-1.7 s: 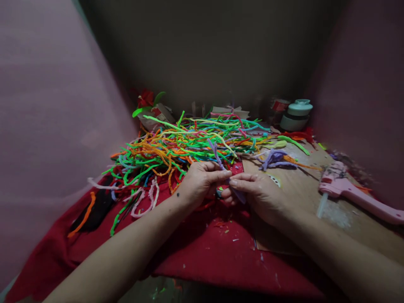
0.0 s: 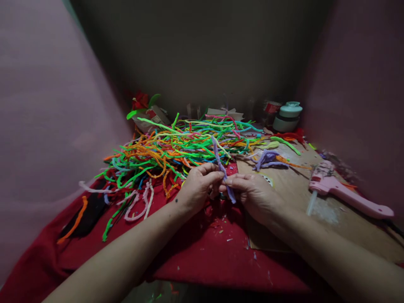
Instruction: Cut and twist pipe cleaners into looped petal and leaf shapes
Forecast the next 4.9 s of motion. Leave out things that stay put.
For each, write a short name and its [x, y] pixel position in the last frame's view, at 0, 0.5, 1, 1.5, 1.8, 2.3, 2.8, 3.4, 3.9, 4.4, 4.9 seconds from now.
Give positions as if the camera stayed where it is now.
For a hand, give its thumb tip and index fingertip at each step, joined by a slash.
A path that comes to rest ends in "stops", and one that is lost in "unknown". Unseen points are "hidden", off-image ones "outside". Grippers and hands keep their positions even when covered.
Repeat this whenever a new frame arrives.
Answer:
purple pipe cleaner: [224, 173] [226, 172] [232, 183] [217, 196] [223, 183] [222, 180] [221, 177] [220, 185] [223, 194] [221, 195] [225, 187]
left hand: [227, 175]/[222, 175] [224, 175]/[227, 174] [222, 186]/[224, 185] [225, 194]/[213, 196] [222, 181]/[222, 177] [225, 186]/[219, 193] [219, 174]/[217, 177] [215, 180]/[215, 187] [217, 185]/[217, 192] [222, 183]/[218, 188] [224, 175]/[223, 181]
right hand: [225, 182]/[223, 185] [229, 180]/[230, 184] [225, 187]/[230, 192] [231, 195]/[227, 204] [229, 183]/[227, 191] [229, 189]/[225, 195] [225, 182]/[223, 189] [229, 183]/[222, 188] [221, 192]/[223, 198] [221, 190]/[222, 197] [219, 188]/[220, 197]

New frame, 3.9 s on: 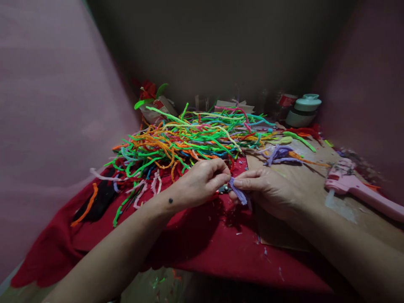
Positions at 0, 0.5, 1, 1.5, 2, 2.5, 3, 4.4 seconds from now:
purple pipe cleaner: [235, 187] [233, 188] [238, 179] [237, 182] [232, 191] [241, 171] [241, 172] [248, 171]
left hand: [229, 177]/[228, 184] [234, 175]/[229, 180] [236, 168]/[234, 174] [237, 169]/[233, 178] [241, 172]/[234, 182] [247, 182]/[243, 194] [241, 181]/[243, 191] [239, 174]/[244, 181]
right hand: [234, 184]/[234, 190] [233, 182]/[234, 189] [231, 180]/[231, 190] [229, 185]/[236, 197] [230, 185]/[238, 199] [241, 169]/[245, 180] [243, 167]/[245, 171] [245, 167]/[246, 169]

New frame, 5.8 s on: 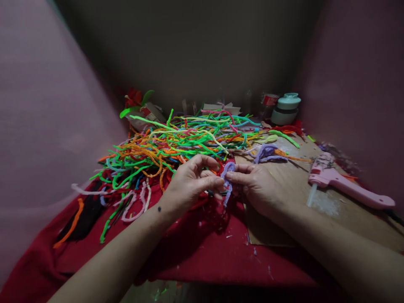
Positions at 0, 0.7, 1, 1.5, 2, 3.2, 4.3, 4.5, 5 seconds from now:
purple pipe cleaner: [227, 179] [226, 179] [229, 179] [226, 179] [228, 178] [229, 179] [224, 170] [222, 169] [221, 170]
left hand: [225, 180]/[218, 169] [232, 188]/[219, 185] [230, 191]/[224, 183] [223, 191]/[222, 191] [227, 187]/[223, 185] [228, 181]/[222, 188] [224, 177]/[220, 182] [222, 174]/[217, 179] [225, 180]/[219, 183]
right hand: [225, 175]/[224, 177] [223, 177]/[226, 180] [225, 173]/[227, 175] [223, 176]/[226, 179] [227, 173]/[230, 176] [230, 167]/[232, 176] [224, 178]/[226, 183] [224, 181]/[226, 184] [226, 171]/[230, 175]

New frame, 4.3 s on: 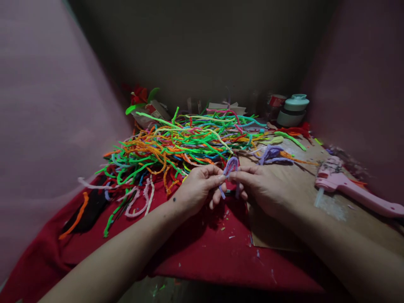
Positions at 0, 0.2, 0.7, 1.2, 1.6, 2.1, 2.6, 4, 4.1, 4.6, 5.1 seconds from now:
purple pipe cleaner: [229, 170] [227, 168] [226, 169] [226, 168] [226, 168] [226, 169] [227, 170] [234, 180] [233, 182] [232, 183] [229, 172]
left hand: [229, 177]/[225, 182] [227, 174]/[221, 178] [230, 180]/[223, 182] [228, 178]/[222, 183] [229, 180]/[225, 180] [229, 180]/[224, 181] [231, 179]/[228, 177] [228, 187]/[230, 193] [230, 186]/[232, 190] [217, 192]/[224, 200] [232, 181]/[227, 187]
right hand: [229, 178]/[230, 183] [229, 181]/[231, 184] [232, 171]/[235, 175] [234, 174]/[231, 177] [234, 175]/[233, 179] [236, 174]/[233, 176] [228, 175]/[230, 181] [233, 170]/[238, 173] [233, 169]/[238, 173] [232, 171]/[238, 178] [232, 169]/[231, 173]

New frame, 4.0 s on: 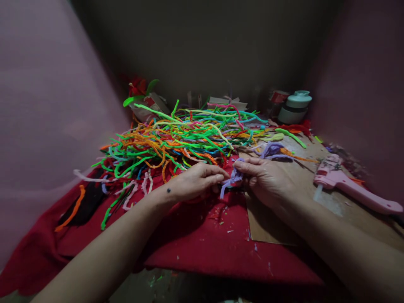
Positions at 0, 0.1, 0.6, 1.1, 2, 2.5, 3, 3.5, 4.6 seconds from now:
purple pipe cleaner: [234, 175] [233, 177] [232, 178] [229, 166] [224, 176] [226, 177] [226, 180] [224, 183] [231, 167]
left hand: [228, 182]/[229, 188] [230, 181]/[231, 185] [216, 187]/[223, 194] [231, 176]/[226, 182] [222, 167]/[222, 168] [224, 176]/[228, 169] [222, 173]/[225, 177] [223, 172]/[222, 176] [229, 180]/[224, 187]
right hand: [233, 164]/[238, 168] [234, 164]/[238, 168] [232, 166]/[238, 173] [233, 164]/[231, 168] [223, 178]/[215, 178] [222, 182]/[223, 188] [224, 182]/[225, 192] [223, 187]/[225, 193] [227, 170]/[231, 178]

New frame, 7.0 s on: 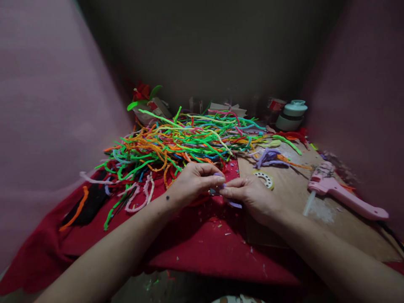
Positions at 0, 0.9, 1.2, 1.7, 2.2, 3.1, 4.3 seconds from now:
purple pipe cleaner: [222, 182] [221, 187] [221, 186] [224, 176] stops
left hand: [224, 181]/[222, 185] [220, 172]/[217, 180] [221, 171]/[218, 178] [226, 186]/[229, 189] [227, 180]/[227, 182] [226, 174]/[224, 175] [227, 176]/[224, 178]
right hand: [219, 192]/[222, 201] [222, 188]/[220, 191] [222, 186]/[222, 188] [224, 182]/[227, 184] [225, 179]/[227, 183] [227, 177]/[227, 181] [225, 181]/[229, 185]

